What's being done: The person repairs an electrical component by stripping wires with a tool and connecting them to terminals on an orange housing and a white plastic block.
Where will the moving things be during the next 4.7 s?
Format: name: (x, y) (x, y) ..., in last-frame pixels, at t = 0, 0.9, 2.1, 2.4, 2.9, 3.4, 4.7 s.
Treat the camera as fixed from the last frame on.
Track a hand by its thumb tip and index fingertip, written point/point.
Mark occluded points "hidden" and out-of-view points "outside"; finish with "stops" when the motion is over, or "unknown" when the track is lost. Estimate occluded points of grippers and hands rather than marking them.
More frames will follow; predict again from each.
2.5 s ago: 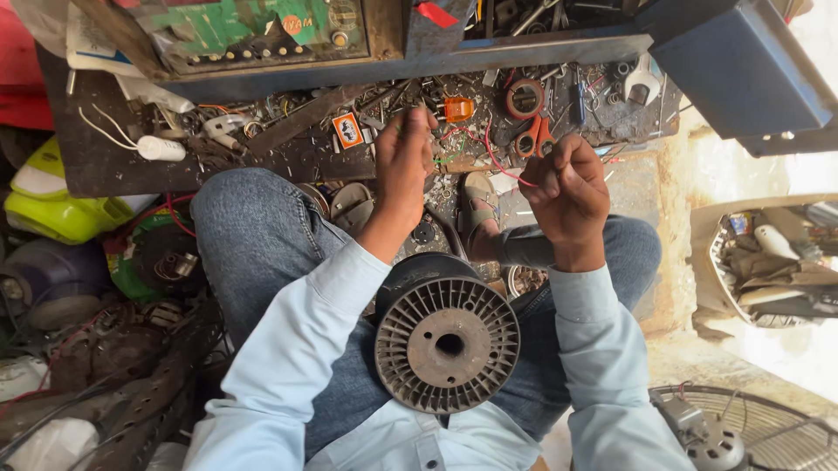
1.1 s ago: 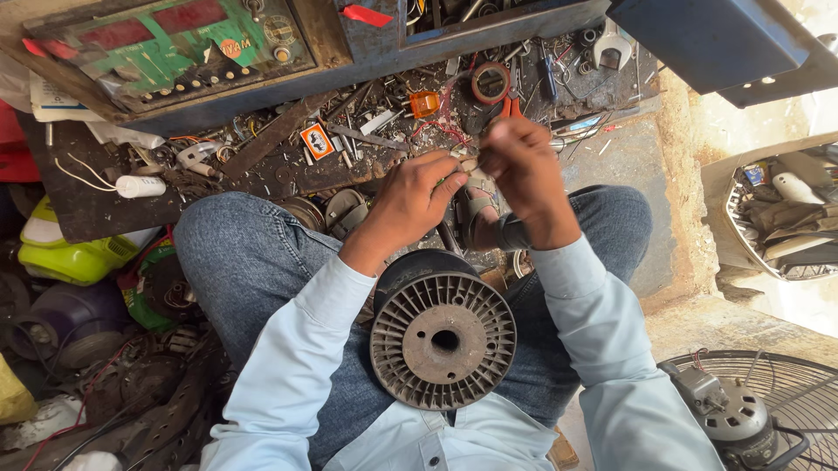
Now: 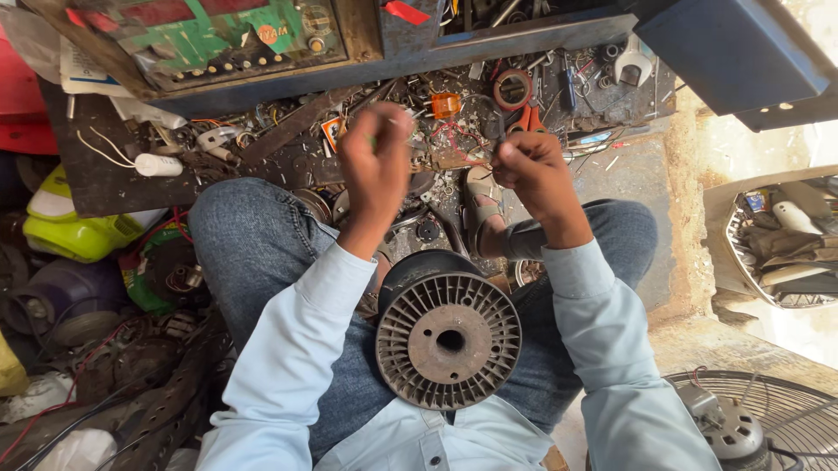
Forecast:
thin red and green wires: (452, 153) (463, 156) (460, 153) (461, 149) (466, 156) (464, 156) (449, 170)
left hand: (406, 109)/(409, 115) (457, 150)/(444, 156) (457, 147)/(455, 142) (458, 156)/(455, 150) (461, 158)/(459, 152) (463, 159)/(461, 151) (464, 171)/(462, 170)
right hand: (505, 149)/(502, 162) (493, 148)/(482, 140) (457, 157)/(468, 146) (463, 159)/(469, 145) (467, 168)/(473, 158) (471, 170)/(475, 159) (462, 168)/(466, 156)

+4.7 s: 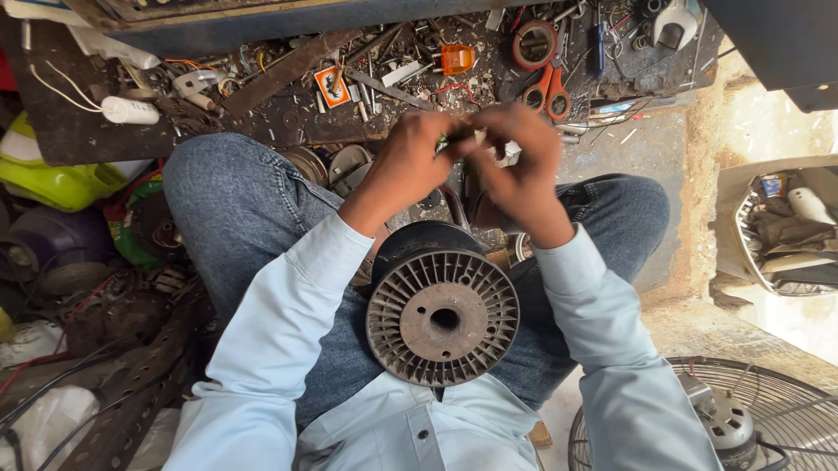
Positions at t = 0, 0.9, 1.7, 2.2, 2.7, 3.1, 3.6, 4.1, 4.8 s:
thin red and green wires: (453, 140) (467, 133) (468, 103) (453, 91) (455, 88) (452, 123) (463, 120) (465, 122) (475, 124)
orange-handled scissors: (553, 76) (553, 76) (553, 77) (564, 94) (489, 133) (488, 146) (493, 147) (492, 150) (553, 110)
left hand: (471, 142)/(468, 141) (475, 142)/(465, 129) (450, 112)/(449, 109) (439, 97)/(441, 88) (447, 105)/(447, 92) (454, 139)/(455, 136) (459, 134)/(461, 135) (462, 138)/(467, 139) (459, 130)/(462, 129)
right hand: (468, 140)/(474, 127) (478, 134)/(476, 136) (530, 104)/(577, 50) (549, 122)/(566, 88) (497, 169)/(497, 136) (501, 176)/(495, 137) (500, 172)/(499, 148) (510, 186)/(499, 133) (542, 132)/(555, 84)

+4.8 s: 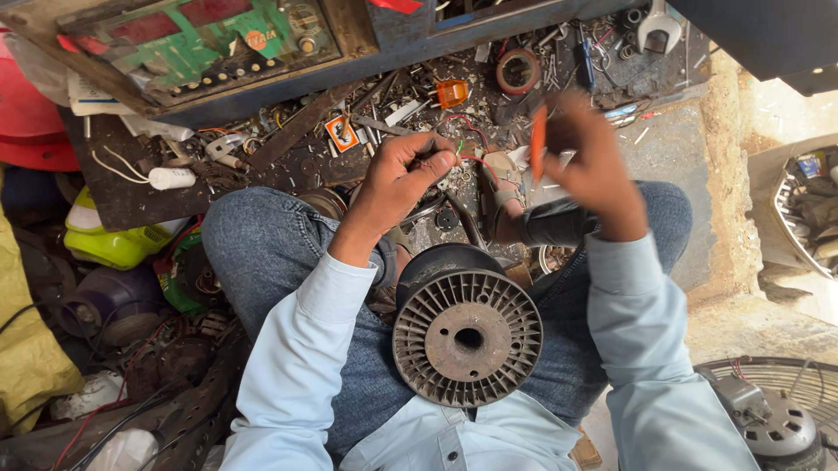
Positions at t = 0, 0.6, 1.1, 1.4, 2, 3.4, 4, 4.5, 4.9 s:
thin red and green wires: (466, 152) (472, 151) (464, 162) (464, 161) (453, 157) (453, 159) (466, 167) (469, 171) (463, 174)
orange-handled scissors: (538, 131) (558, 98) (551, 91) stops
left hand: (452, 159)/(456, 158) (460, 160)/(463, 154) (458, 168)/(451, 170) (432, 158)/(435, 170) (444, 160)/(452, 150) (445, 159)/(446, 156) (451, 170)/(457, 168) (458, 179)/(461, 170) (457, 168)/(459, 166)
right hand: (531, 152)/(538, 105) (549, 121)/(581, 92) (470, 174)/(470, 160) (548, 126)/(537, 106) (466, 167)/(468, 159) (468, 162)/(466, 158) (480, 181)/(478, 170) (470, 181)/(480, 180) (472, 186)/(469, 175)

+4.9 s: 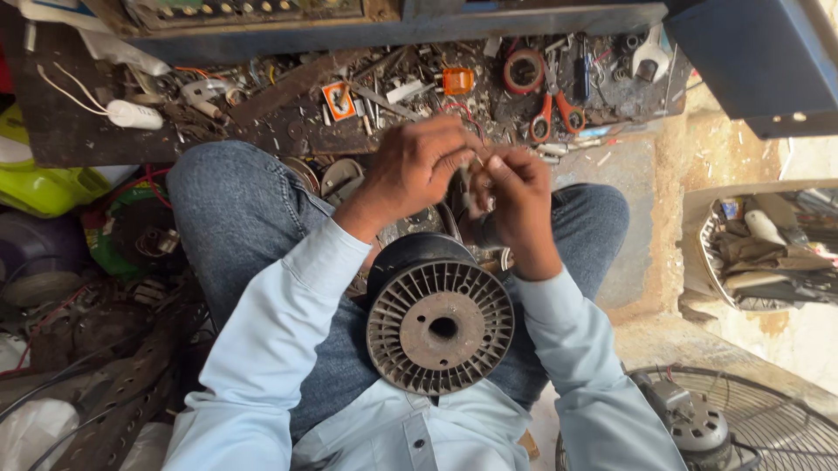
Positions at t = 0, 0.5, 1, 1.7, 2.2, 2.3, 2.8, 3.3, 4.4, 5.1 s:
thin red and green wires: (477, 156) (484, 156) (491, 142) (508, 141) (481, 162) (476, 161) hidden hidden hidden hidden
left hand: (474, 148)/(476, 146) (479, 156)/(479, 147) (430, 96)/(441, 101) (481, 146)/(481, 168) (459, 143)/(447, 137) (449, 145)/(440, 140) (367, 65)/(368, 57) (365, 53)/(357, 22) (472, 185)/(494, 133) (423, 73)/(434, 51)
right hand: (483, 169)/(479, 159) (497, 161)/(480, 173) (530, 149)/(527, 158) (547, 138)/(540, 135) (534, 147)/(535, 155) (534, 149)/(537, 159) (612, 122)/(604, 124) outside (502, 210)/(485, 168) unknown

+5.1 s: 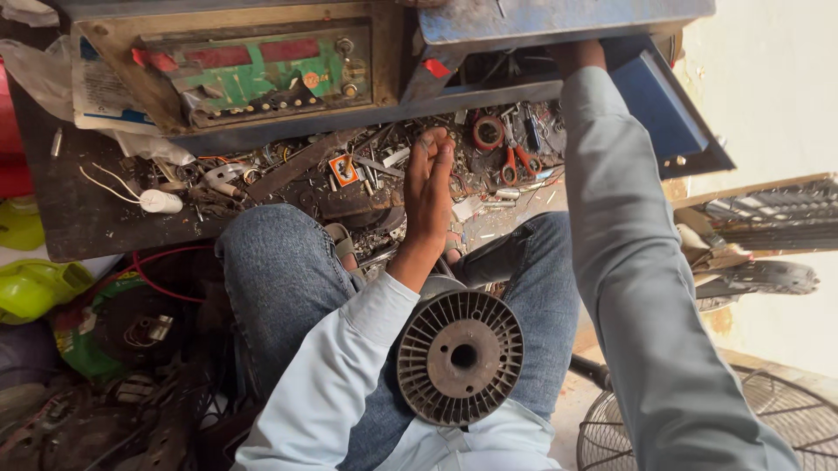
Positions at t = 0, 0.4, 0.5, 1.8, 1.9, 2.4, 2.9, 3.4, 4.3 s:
white plastic circuit breaker block: hidden hidden hidden (473, 205) (469, 203) (462, 198) (472, 202) (472, 195) (431, 200)
left hand: (443, 146)/(443, 132) (448, 144)/(446, 130) (448, 145)/(444, 130) (462, 187)/(486, 186) (462, 186)/(466, 184) (456, 179)/(459, 181) (462, 182)/(468, 191) (458, 184)/(458, 173) (417, 192)/(413, 182)

